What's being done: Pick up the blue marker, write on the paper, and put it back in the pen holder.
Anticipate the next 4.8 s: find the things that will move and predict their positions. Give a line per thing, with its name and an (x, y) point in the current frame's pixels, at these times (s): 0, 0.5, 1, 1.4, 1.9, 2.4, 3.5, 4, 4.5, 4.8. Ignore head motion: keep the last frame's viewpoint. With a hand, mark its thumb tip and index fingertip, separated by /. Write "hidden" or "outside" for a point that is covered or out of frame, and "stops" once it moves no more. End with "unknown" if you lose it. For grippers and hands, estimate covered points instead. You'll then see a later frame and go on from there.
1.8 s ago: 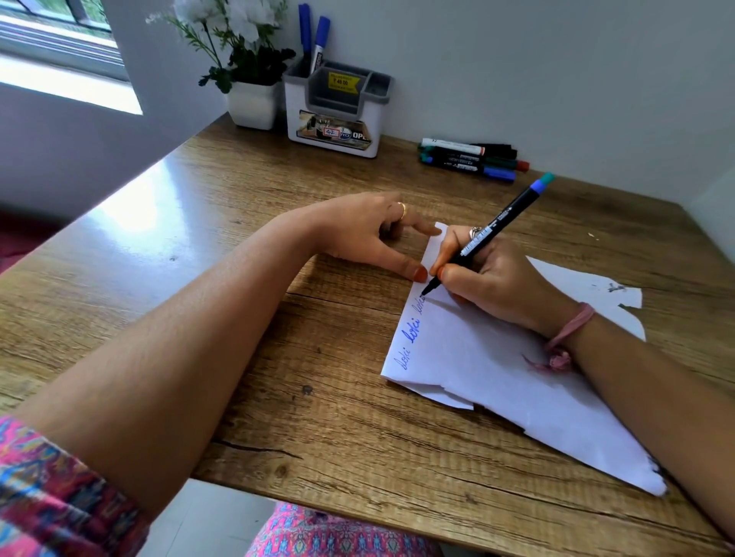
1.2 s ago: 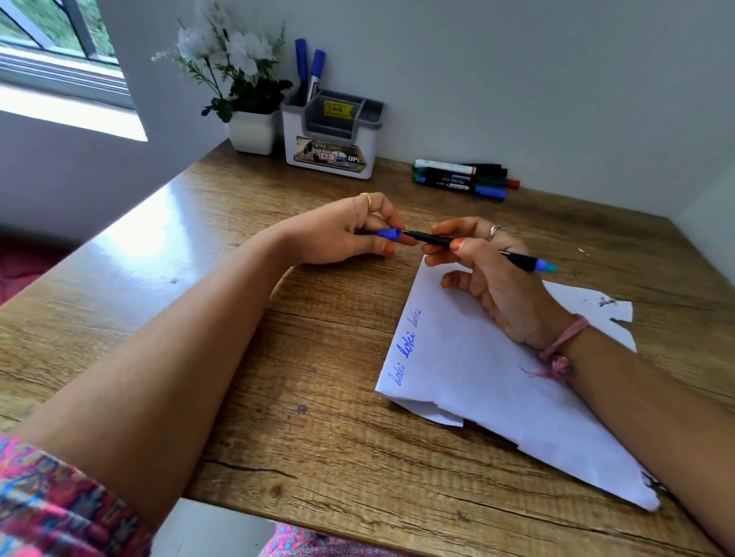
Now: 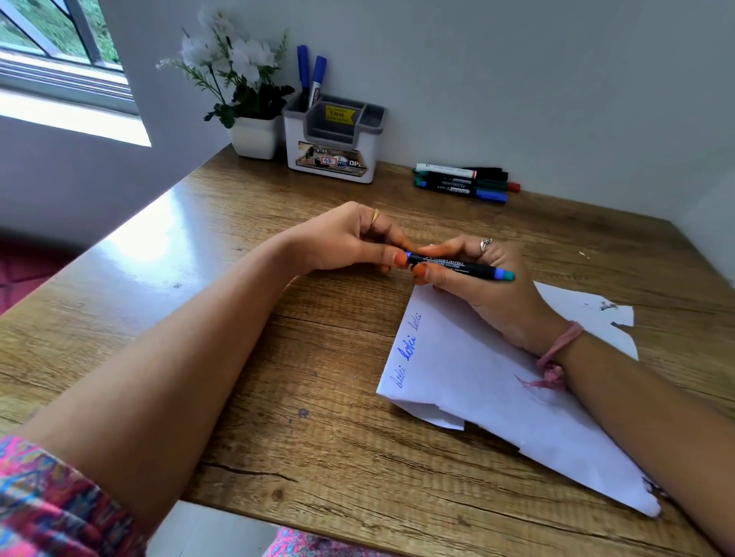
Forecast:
black marker with blue cap: (446, 265) (400, 197) (345, 160) (277, 46) (299, 42) (308, 84) stops
black marker with blue cap: (462, 191) (462, 191) (462, 191) (462, 191) (462, 191) (462, 191) (462, 191) (463, 195) (427, 178) (388, 177)
left hand: (404, 261)/(414, 255) (366, 174)/(375, 162) (321, 130)/(300, 102) (254, 10)/outside (297, 16)/outside (300, 66)/(297, 45) (434, 156)/(432, 150) (435, 191)/(431, 185) (415, 151)/(410, 154) (385, 119)/(379, 133)
right hand: (420, 274)/(418, 254) (419, 282)/(420, 278) (416, 283)/(421, 277) (415, 280)/(420, 273) (416, 280)/(418, 276) (417, 282)/(420, 275) (418, 282)/(421, 276) (419, 280)/(422, 275) (419, 280)/(421, 275) (423, 273)/(427, 266)

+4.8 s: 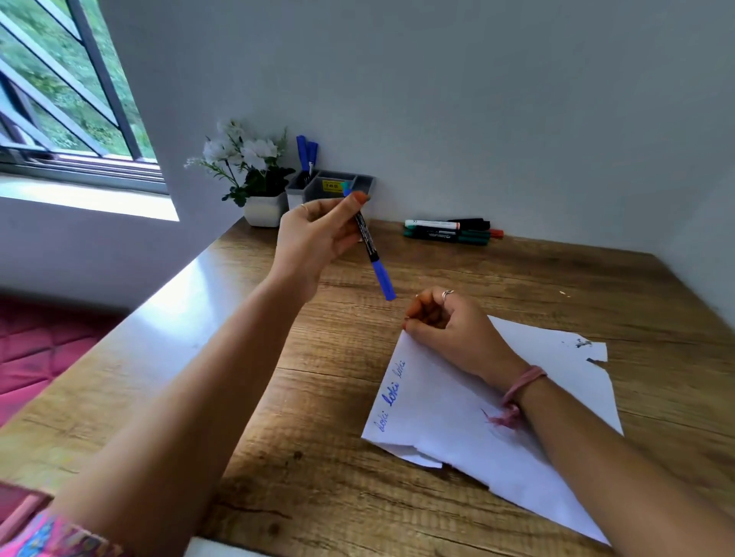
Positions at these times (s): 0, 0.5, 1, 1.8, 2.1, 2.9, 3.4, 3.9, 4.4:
black marker with blue cap: (369, 242) (390, 277) (434, 277) (455, 251) (487, 247) (442, 295) (442, 303) stops
left hand: (360, 199)/(359, 208) (394, 229)/(390, 238) (437, 274)/(436, 312) (444, 266)/(444, 294) (399, 248)/(404, 281) (409, 333)/(418, 304) (409, 331)/(416, 305) (409, 324)/(415, 306) (408, 319)/(414, 308)
right hand: (405, 322)/(407, 316) (412, 279)/(406, 289) (426, 269)/(421, 285) (442, 254)/(428, 258) (471, 239)/(461, 247) (417, 330)/(413, 328) (417, 340)/(410, 336) (410, 340)/(409, 338) (414, 334)/(409, 331)

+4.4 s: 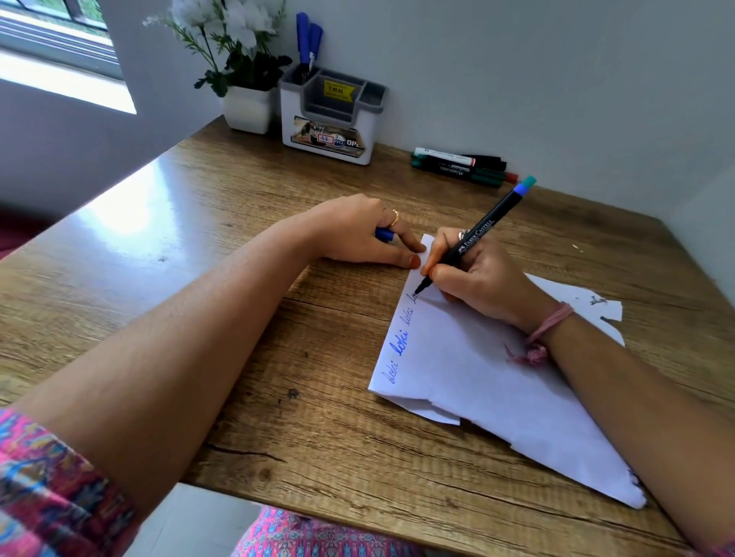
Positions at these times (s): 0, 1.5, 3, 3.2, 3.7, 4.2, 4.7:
black marker with blue cap: (474, 235) (483, 226) (454, 238) (454, 238) (462, 217) (392, 179) (363, 148)
left hand: (421, 255)/(426, 244) (421, 256)/(429, 231) (420, 242)/(427, 219) (425, 241)/(431, 215) (422, 232)/(432, 207) (386, 176)/(385, 169) (364, 125)/(346, 106)
right hand: (430, 271)/(426, 267) (435, 254)/(435, 256) (427, 245)/(427, 224) (426, 246)/(427, 224) (440, 225)/(432, 207) (422, 250)/(415, 247) (419, 253)/(410, 246)

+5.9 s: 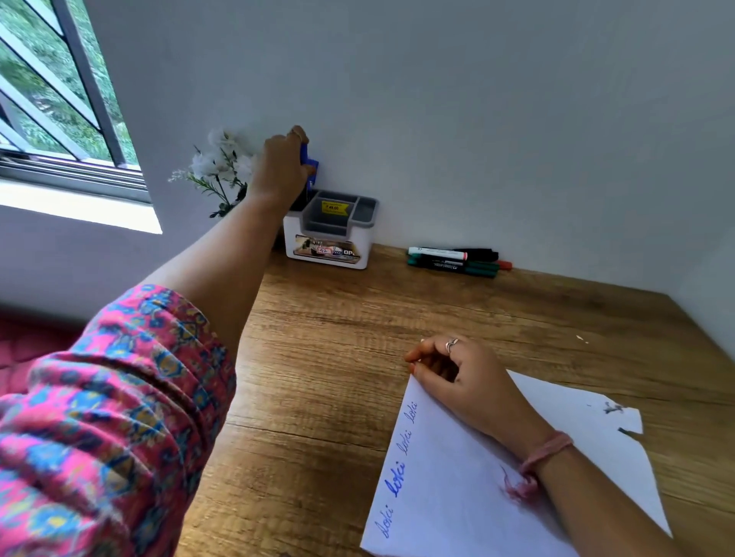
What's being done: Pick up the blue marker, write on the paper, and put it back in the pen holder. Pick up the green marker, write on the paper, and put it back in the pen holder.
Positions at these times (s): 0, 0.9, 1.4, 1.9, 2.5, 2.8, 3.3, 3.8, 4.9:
black marker with green cap: (454, 258) (454, 258) (458, 263) (453, 253) (398, 282) (389, 307) (432, 343) (484, 301) (478, 331)
left hand: (308, 167)/(300, 145) (420, 234)/(425, 219) (426, 263)/(423, 249) (419, 246)/(419, 235) (388, 242)/(379, 232) (392, 251)/(389, 239) (431, 278)/(434, 277) (466, 316)/(464, 354) (418, 384)/(422, 367)
right hand: (413, 364)/(405, 360) (416, 364)/(405, 360) (416, 361)/(405, 358) (416, 363)/(407, 360) (415, 361)/(409, 354) (420, 343)/(416, 345) (420, 353)/(402, 353) (452, 311)/(441, 317) (429, 364)/(417, 363)

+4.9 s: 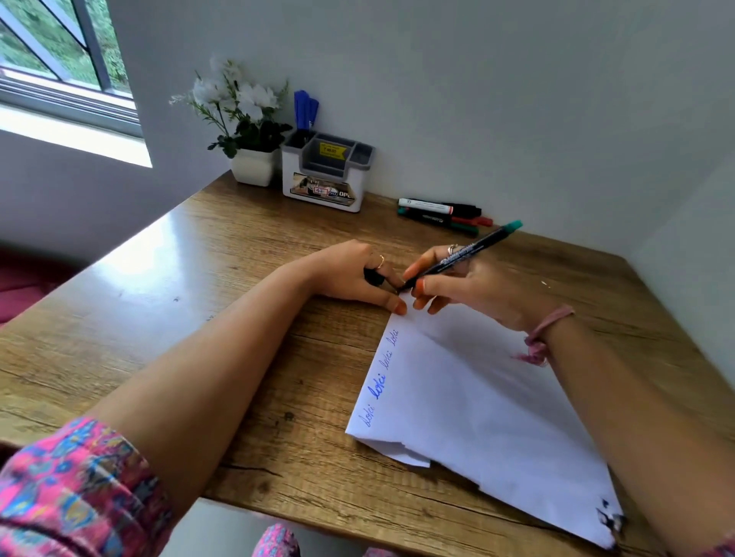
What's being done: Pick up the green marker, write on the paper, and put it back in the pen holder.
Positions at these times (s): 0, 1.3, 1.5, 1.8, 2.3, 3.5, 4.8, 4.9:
black marker with green cap: (461, 256) (440, 272) (440, 272) (441, 272) (441, 269) (460, 274) (427, 249) (428, 248)
left hand: (404, 305)/(408, 293) (401, 299)/(412, 286) (402, 299)/(411, 286) (402, 299)/(411, 287) (403, 300)/(408, 290) (404, 299)/(407, 250) (387, 234)/(390, 218) (388, 233)/(390, 215)
right hand: (415, 284)/(406, 281) (407, 307)/(405, 307) (409, 308)/(406, 307) (407, 304)/(407, 305) (405, 301)/(408, 302) (428, 266)/(411, 264) (434, 250)/(430, 248) (434, 248)/(431, 249)

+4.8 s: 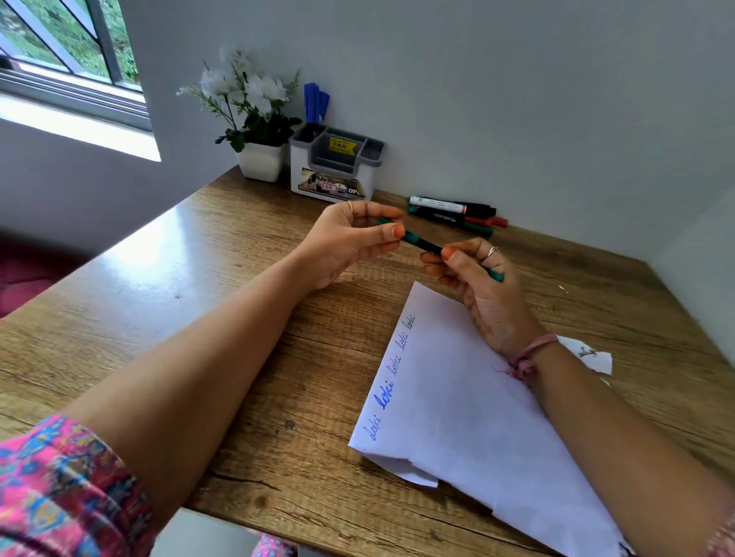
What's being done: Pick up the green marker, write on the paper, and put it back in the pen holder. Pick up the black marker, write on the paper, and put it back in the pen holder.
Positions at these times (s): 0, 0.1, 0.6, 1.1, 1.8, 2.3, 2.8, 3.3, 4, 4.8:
black marker with green cap: (441, 250) (442, 248) (426, 223) (372, 195) (379, 110) (381, 125) (393, 118) stops
left hand: (398, 233)/(402, 216) (399, 232)/(402, 214) (382, 187)/(381, 174) (335, 161)/(328, 152) (385, 77)/(374, 68) (388, 105)/(374, 86) (423, 131)/(427, 119) (434, 209)/(428, 193) (430, 209)/(429, 194) (414, 214)/(416, 198)
right hand: (448, 251)/(443, 249) (448, 249)/(444, 249) (413, 273)/(416, 258) (421, 293)/(406, 288) (422, 293)/(410, 289) (422, 292)/(411, 289) (421, 292)/(409, 289) (422, 292)/(409, 286) (422, 292)/(410, 285) (426, 289)/(417, 286)

